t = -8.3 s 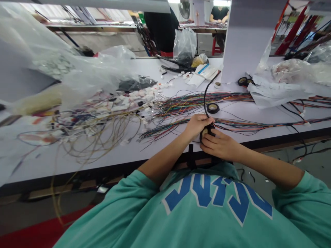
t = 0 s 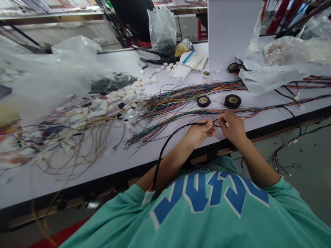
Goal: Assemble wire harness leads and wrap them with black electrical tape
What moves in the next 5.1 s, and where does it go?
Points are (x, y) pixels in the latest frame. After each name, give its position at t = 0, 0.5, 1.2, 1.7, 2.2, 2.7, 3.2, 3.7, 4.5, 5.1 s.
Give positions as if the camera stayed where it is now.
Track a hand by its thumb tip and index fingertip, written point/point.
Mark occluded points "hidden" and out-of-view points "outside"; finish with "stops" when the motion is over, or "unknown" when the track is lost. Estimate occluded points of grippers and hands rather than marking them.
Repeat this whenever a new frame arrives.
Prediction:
taped wire lead with white connector: (189, 125) (189, 131) (189, 130) (186, 126) (180, 125) (177, 120) (183, 117) (177, 112) (185, 129) (188, 134)
left hand: (217, 121)/(213, 124) (219, 130)/(215, 132) (214, 123)/(214, 133) (211, 120)/(213, 127) (214, 122)/(215, 126) (210, 117)/(210, 124) (208, 111)/(207, 123) (206, 117)/(205, 117) (126, 123)/(133, 126) (123, 130)/(123, 134)
right hand: (219, 120)/(216, 122) (215, 128)/(212, 125) (216, 129)/(219, 121) (214, 137)/(216, 139) (213, 141)/(216, 137) (237, 132)/(232, 134) (262, 136)/(245, 135) (212, 170)/(199, 162) (211, 129)/(205, 127) (208, 135)/(203, 136)

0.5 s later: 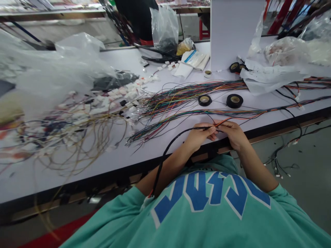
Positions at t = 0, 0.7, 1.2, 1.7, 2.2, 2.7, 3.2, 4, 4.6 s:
taped wire lead with white connector: (190, 129) (190, 128) (187, 124) (182, 123) (179, 118) (185, 115) (179, 109) (186, 127) (189, 132)
left hand: (220, 128)/(216, 131) (215, 122)/(215, 131) (212, 119)/(214, 126) (215, 121)/(216, 125) (211, 116)/(211, 123) (209, 110)/(208, 121) (208, 115)/(206, 116) (128, 120)/(135, 123) (125, 127)/(124, 131)
right hand: (216, 126)/(213, 123) (217, 127)/(220, 120) (215, 135)/(217, 137) (214, 139)/(217, 136) (238, 130)/(233, 132) (262, 135)/(246, 133) (213, 168)/(200, 159) (212, 128)/(205, 126) (209, 134)/(204, 135)

